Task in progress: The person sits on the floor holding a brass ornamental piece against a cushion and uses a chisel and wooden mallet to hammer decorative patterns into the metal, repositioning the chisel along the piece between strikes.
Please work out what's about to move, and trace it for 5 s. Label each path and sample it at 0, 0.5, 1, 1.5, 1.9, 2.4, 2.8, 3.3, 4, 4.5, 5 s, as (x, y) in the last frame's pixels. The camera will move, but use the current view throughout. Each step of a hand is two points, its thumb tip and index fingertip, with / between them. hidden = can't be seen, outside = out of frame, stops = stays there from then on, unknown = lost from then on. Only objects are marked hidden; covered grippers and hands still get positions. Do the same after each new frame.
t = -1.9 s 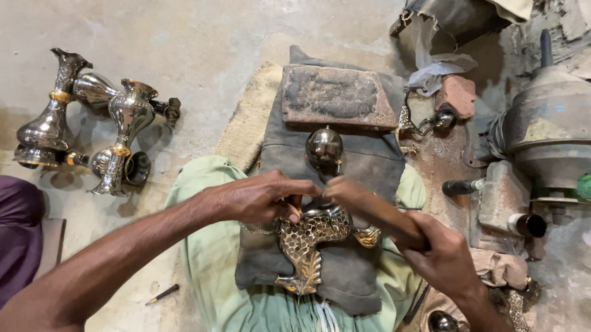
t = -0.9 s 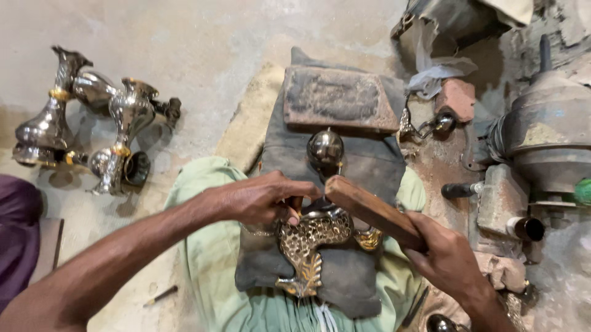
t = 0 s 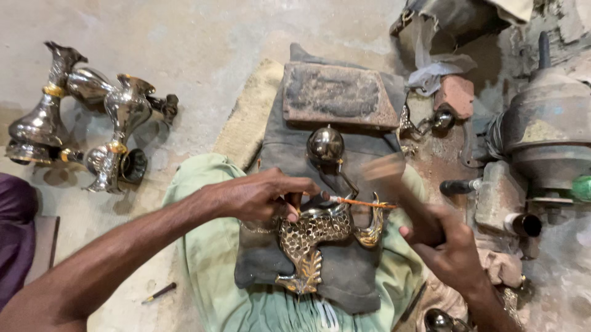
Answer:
wooden stick mallet: (411, 207) (398, 204) (389, 210) (388, 211) (406, 206) (388, 223) (388, 201) (459, 172) (464, 176) (441, 186) (449, 192)
left hand: (298, 220)/(325, 195) (294, 219)/(325, 194) (296, 218)/(324, 198) (296, 218)/(325, 199) (296, 219)/(328, 198) (297, 220)/(312, 193) (298, 221)/(325, 198) stops
right hand: (406, 234)/(419, 210) (411, 240)/(417, 213) (405, 240)/(411, 216) (407, 245)/(415, 215) (407, 245)/(416, 213) (406, 251)/(416, 215) (407, 225)/(412, 193) (410, 212)/(420, 198) (416, 213)/(432, 189) (411, 219)/(432, 194) (413, 218)/(423, 203)

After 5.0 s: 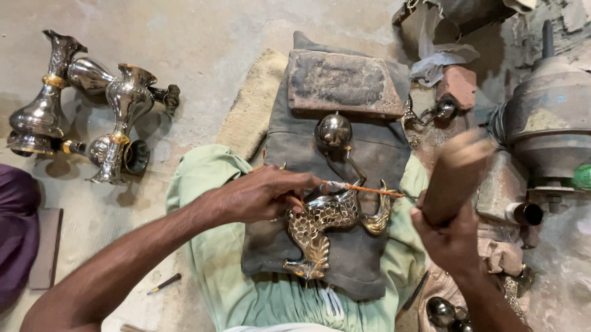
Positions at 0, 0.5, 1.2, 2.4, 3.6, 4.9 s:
wooden stick mallet: (452, 182) (452, 183) (433, 187) (375, 190) (368, 116) (336, 117)
small dark metal chisel: (314, 195) (314, 195) (315, 195) (269, 197) (287, 178) (277, 194)
left hand: (298, 206)/(326, 186) (299, 209)/(325, 187) (300, 209)/(323, 187) (283, 211)/(277, 187) (301, 199)/(291, 170) (295, 206)/(282, 189)
right hand: (416, 208)/(425, 193) (419, 210)/(436, 191) (420, 211)/(440, 185) (378, 226)/(385, 197) (402, 127)/(383, 102) (383, 129)/(355, 110)

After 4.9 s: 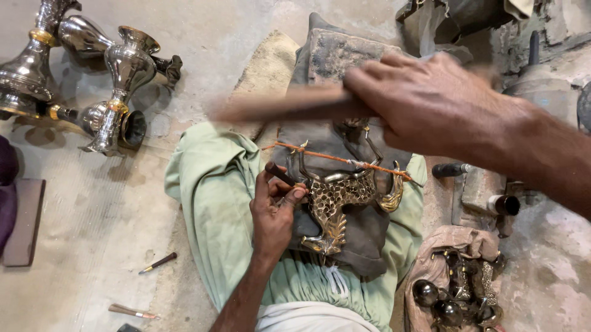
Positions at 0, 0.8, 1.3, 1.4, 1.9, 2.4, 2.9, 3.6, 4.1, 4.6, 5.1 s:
wooden stick mallet: (351, 100) (379, 100) (378, 99) (339, 104) (335, 98) (340, 107) (372, 106) (330, 109) (337, 119) (367, 118) (369, 130)
small dark metal chisel: (282, 175) (286, 178) (281, 179) (281, 180) (280, 181) (280, 181) (280, 184) (281, 190) (282, 191) (284, 192) (284, 196)
left hand: (299, 188)/(286, 171) (303, 192)/(287, 174) (303, 193)/(287, 177) (303, 193)/(284, 176) (300, 194)/(279, 172) (300, 195)/(277, 172) (300, 196)/(280, 178) (301, 201)/(286, 186) (303, 201)/(289, 190) (302, 203)/(289, 189) (302, 206)/(289, 193)
right hand: (396, 115)/(370, 95) (393, 112)/(372, 89) (384, 111)/(360, 87) (370, 112)/(354, 88) (374, 112)/(360, 88) (382, 118)/(367, 99) (380, 126)/(354, 96) (379, 124)/(360, 99) (386, 134)/(370, 111) (384, 142)/(362, 111) (389, 147)/(372, 121)

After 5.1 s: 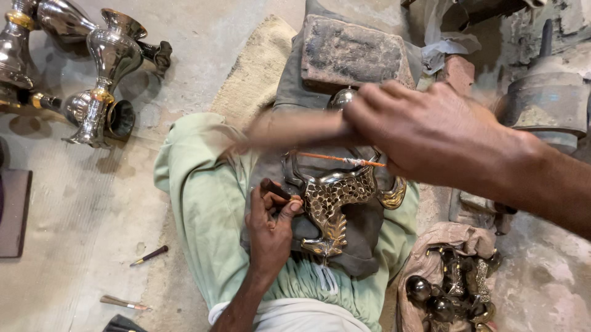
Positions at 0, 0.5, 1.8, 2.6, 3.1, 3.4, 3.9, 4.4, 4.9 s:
wooden stick mallet: (365, 124) (362, 139) (388, 285) (354, 272) (401, 262) (378, 247) (433, 196) (418, 189) (420, 204)
small dark metal chisel: (277, 191) (277, 197) (211, 269) (229, 306) (253, 242) (254, 231) (256, 207) (334, 160) (354, 169)
left hand: (296, 201)/(282, 188) (295, 206)/(281, 192) (225, 271)/(223, 266) (225, 316)/(232, 308) (246, 248)/(250, 234) (246, 246)/(247, 237) (256, 229)/(263, 212) (331, 183)/(337, 165) (340, 183)/(362, 156)
right hand: (385, 143)/(368, 116) (391, 158)/(367, 124) (359, 315)/(364, 295) (352, 326)/(344, 290) (375, 301)/(368, 273) (361, 283)/(363, 262) (407, 233)/(426, 212) (409, 226)/(428, 196) (411, 236)/(431, 208)

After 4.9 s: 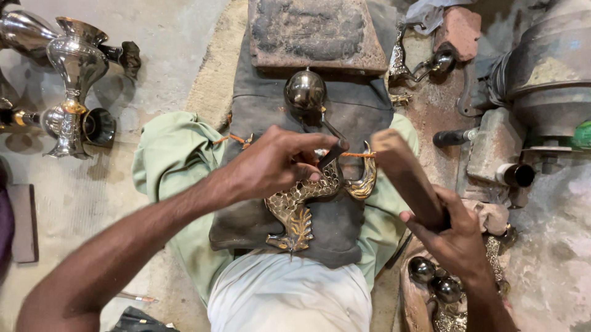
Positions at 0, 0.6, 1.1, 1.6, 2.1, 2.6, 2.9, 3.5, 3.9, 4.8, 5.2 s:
wooden stick mallet: (414, 184) (419, 128) (431, 119) (430, 125) (437, 121) (463, 113) (407, 149) (386, 157) (434, 138) (385, 164) (380, 186)
small dark metal chisel: (331, 156) (324, 151) (320, 155) (316, 157) (315, 161) (316, 159) (316, 163) (316, 161) (317, 164) (317, 163) (318, 171)
left hand: (318, 172)/(339, 141) (305, 173)/(325, 141) (290, 172)/(323, 144) (294, 173)/(321, 143) (300, 179)/(317, 150) (294, 175)/(317, 148) (286, 177)/(317, 149) (292, 176)/(318, 145) (294, 178)/(322, 150) (293, 176)/(322, 147) (299, 178)/(334, 154)
right hand: (404, 220)/(426, 188) (427, 183)/(426, 143) (413, 175)/(419, 152) (412, 176)/(417, 156) (411, 171)/(417, 159) (415, 171)/(420, 161) (410, 176)/(412, 172) (413, 177)/(416, 169) (409, 179)/(413, 169) (407, 189)/(407, 180) (407, 202)/(410, 197)

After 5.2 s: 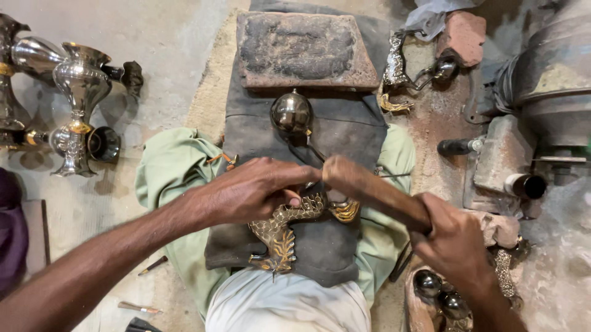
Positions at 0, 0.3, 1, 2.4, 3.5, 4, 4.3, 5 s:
wooden stick mallet: (382, 196) (399, 208) (386, 189) (414, 197) (428, 224) (419, 228) (382, 219) (382, 221)
small dark metal chisel: (312, 187) (320, 188) (318, 186) (327, 190) (328, 193) (333, 194) stops
left hand: (294, 194)/(327, 170) (301, 205)/(332, 177) (286, 202)/(320, 176) (307, 203)/(336, 181) (305, 201)/(333, 184) (306, 203)/(333, 188) stops
right hand: (410, 214)/(413, 208) (388, 242)/(411, 210) (408, 214)/(411, 185) (391, 225)/(407, 200) (387, 243)/(402, 227) (383, 243)/(396, 230) (384, 248)/(400, 229) (381, 250)/(400, 229)

